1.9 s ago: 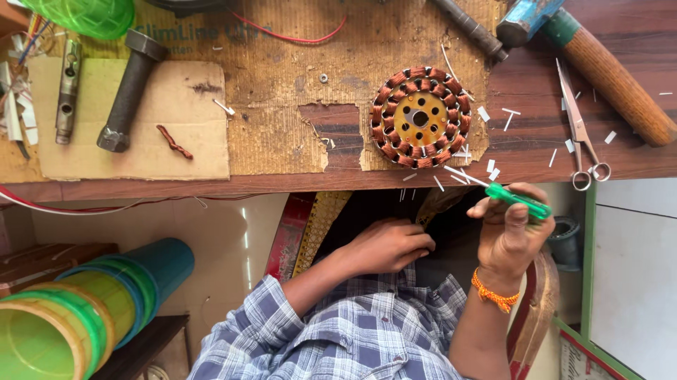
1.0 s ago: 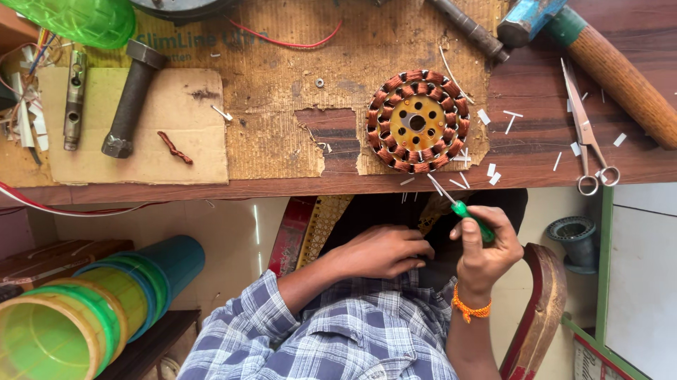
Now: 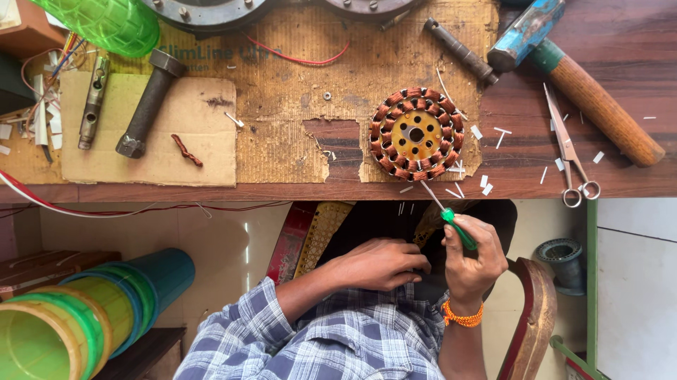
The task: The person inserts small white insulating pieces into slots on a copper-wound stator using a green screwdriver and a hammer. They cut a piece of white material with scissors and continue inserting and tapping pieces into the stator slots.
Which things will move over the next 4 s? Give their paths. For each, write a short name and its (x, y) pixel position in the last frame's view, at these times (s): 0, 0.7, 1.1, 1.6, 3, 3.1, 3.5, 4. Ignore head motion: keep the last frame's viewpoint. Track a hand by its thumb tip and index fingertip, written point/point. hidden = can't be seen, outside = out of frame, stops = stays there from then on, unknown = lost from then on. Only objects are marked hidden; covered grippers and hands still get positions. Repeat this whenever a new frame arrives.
green screwdriver: (450, 218) (485, 214) (531, 237) (527, 244) (504, 128) (503, 127) (494, 128) (501, 133)
left hand: (417, 284)/(425, 271) (420, 259)/(427, 251) (416, 196)/(420, 178) (411, 178)/(409, 173) (375, 141)/(382, 142) (380, 145)/(385, 147) (332, 141)/(343, 139) (308, 151)/(312, 145)
right hand: (448, 223)/(458, 218) (496, 212)/(506, 213) (545, 241)/(547, 246) (540, 251)/(542, 251) (507, 140)/(515, 133) (507, 142)/(514, 136) (479, 141)/(484, 135) (448, 155)/(453, 154)

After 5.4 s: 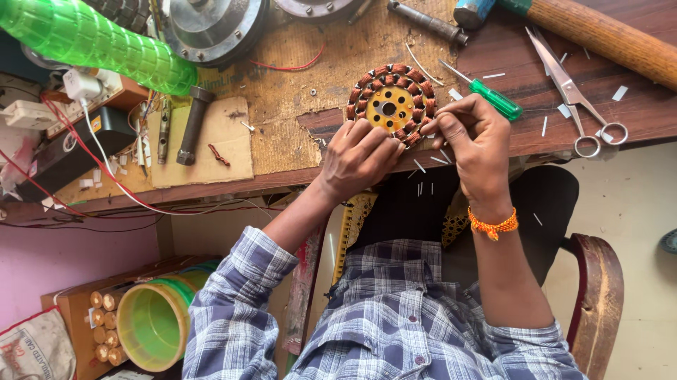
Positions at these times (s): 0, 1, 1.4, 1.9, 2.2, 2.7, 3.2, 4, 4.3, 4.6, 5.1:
left hand: (401, 146)/(391, 145) (408, 160)/(402, 144) (398, 155)/(393, 135) (411, 141)/(420, 131) (399, 156)/(403, 126) (407, 157)/(400, 151) (391, 143)/(388, 134) (430, 151)/(419, 147) (434, 150)/(419, 120) (435, 149)/(412, 110) (437, 149)/(416, 111)
right hand: (442, 112)/(443, 117) (438, 107)/(444, 113) (444, 117)/(445, 121) (420, 155)/(423, 149) (421, 158)/(424, 154) (428, 160)/(435, 155) (497, 159)/(499, 169) (496, 159)/(508, 159) (467, 154)/(481, 158) (463, 161)/(464, 154) (471, 156)/(474, 153)

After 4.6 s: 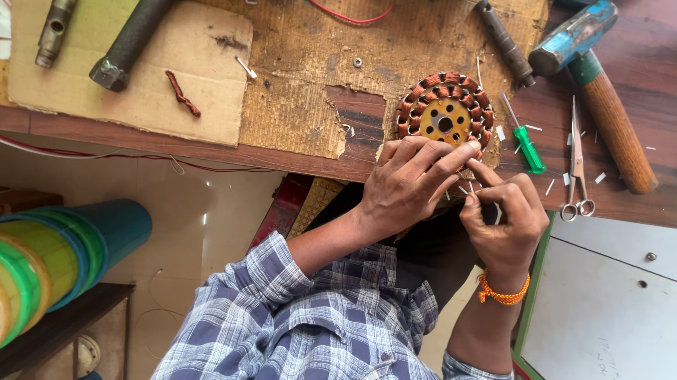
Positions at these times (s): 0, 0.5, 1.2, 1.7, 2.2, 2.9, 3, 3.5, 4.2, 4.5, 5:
left hand: (458, 178)/(474, 142) (458, 179)/(475, 144) (455, 179)/(464, 153) (459, 177)/(458, 163) (461, 177)/(458, 164) (459, 177)/(456, 166) (459, 176)/(456, 165) (459, 175)/(456, 165) (449, 176)/(448, 176) (447, 174)/(446, 174) (438, 173)/(443, 169)
right hand: (472, 195)/(481, 192) (477, 191)/(487, 192) (475, 194)/(482, 189) (476, 186)/(483, 183) (474, 175)/(479, 165) (474, 179)/(480, 173) (474, 179)/(480, 173) (474, 180)/(480, 171) (485, 209)/(488, 181) (450, 247)/(443, 208) (437, 235)/(430, 189)

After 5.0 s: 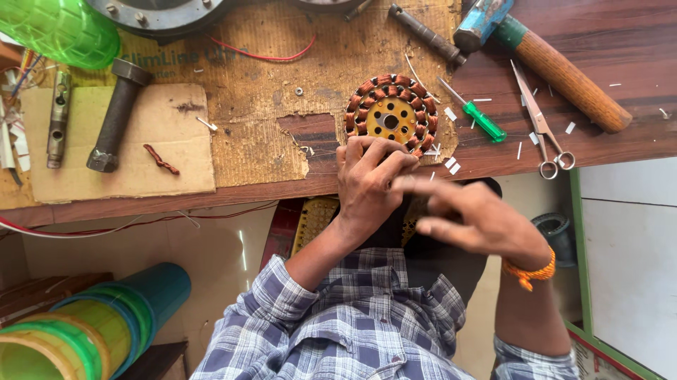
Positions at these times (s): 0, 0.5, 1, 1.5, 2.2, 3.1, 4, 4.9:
left hand: (409, 165)/(410, 161) (407, 164)/(411, 155) (407, 155)/(408, 149) (406, 153)/(403, 144) (406, 150)/(405, 140) stops
right hand: (424, 223)/(407, 182) (431, 185)/(429, 142) (430, 167)/(432, 136) (423, 177)/(426, 165) (419, 158)/(412, 127) (483, 148)/(480, 132) (426, 160)/(425, 139) (426, 142)/(428, 138)

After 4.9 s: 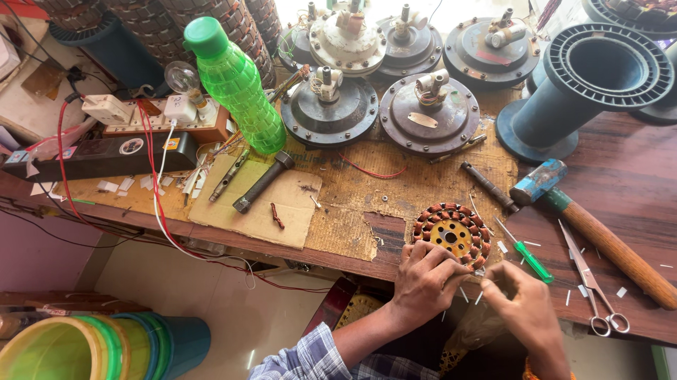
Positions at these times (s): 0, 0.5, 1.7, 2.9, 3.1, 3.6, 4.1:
copper-wound stator: (451, 236) (451, 236) (451, 236) (449, 243) (449, 245) (459, 249) (459, 249)
left hand: (466, 277)/(464, 272) (467, 276)/(464, 273) (467, 276)/(464, 273) (405, 284)/(484, 237) (413, 288)/(479, 221) (428, 293)/(419, 270) (391, 298)/(388, 295)
right hand: (484, 281)/(487, 278) (564, 316)/(568, 301) (515, 291)/(520, 285) outside outside outside (524, 335)/(529, 331)

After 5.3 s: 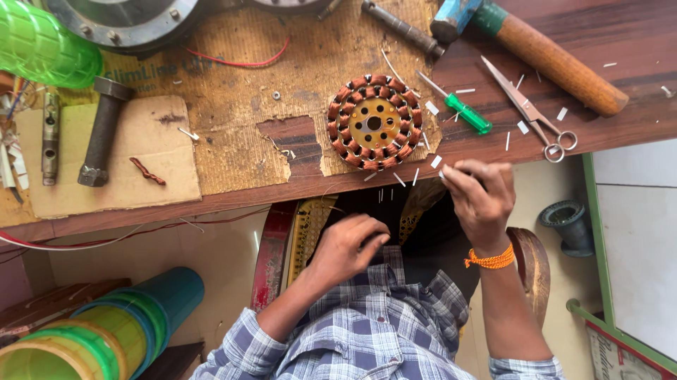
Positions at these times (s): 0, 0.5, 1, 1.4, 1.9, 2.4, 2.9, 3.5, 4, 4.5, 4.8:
small white insulating piece: (441, 174) (403, 233) (423, 217) (440, 203) (401, 159) (397, 159) (404, 159) (397, 158) (403, 158) stops
left hand: (385, 239)/(383, 233) (400, 231)/(402, 226) (406, 253)/(406, 241) (407, 248)/(406, 239) (411, 260)/(410, 252) (398, 231)/(402, 223) (403, 241)/(405, 232) (405, 247)/(404, 234) (403, 251)/(403, 236) (405, 252)/(405, 235) (407, 254)/(405, 238)
right hand: (442, 174)/(447, 165) (405, 228)/(405, 226) (419, 247)/(422, 239) (451, 202)/(455, 199) (419, 162)/(421, 155) (418, 160)/(419, 152) (426, 159)/(425, 149) (414, 160)/(419, 149) (420, 161)/(427, 152) (421, 160)/(429, 158) (420, 157)/(431, 158)

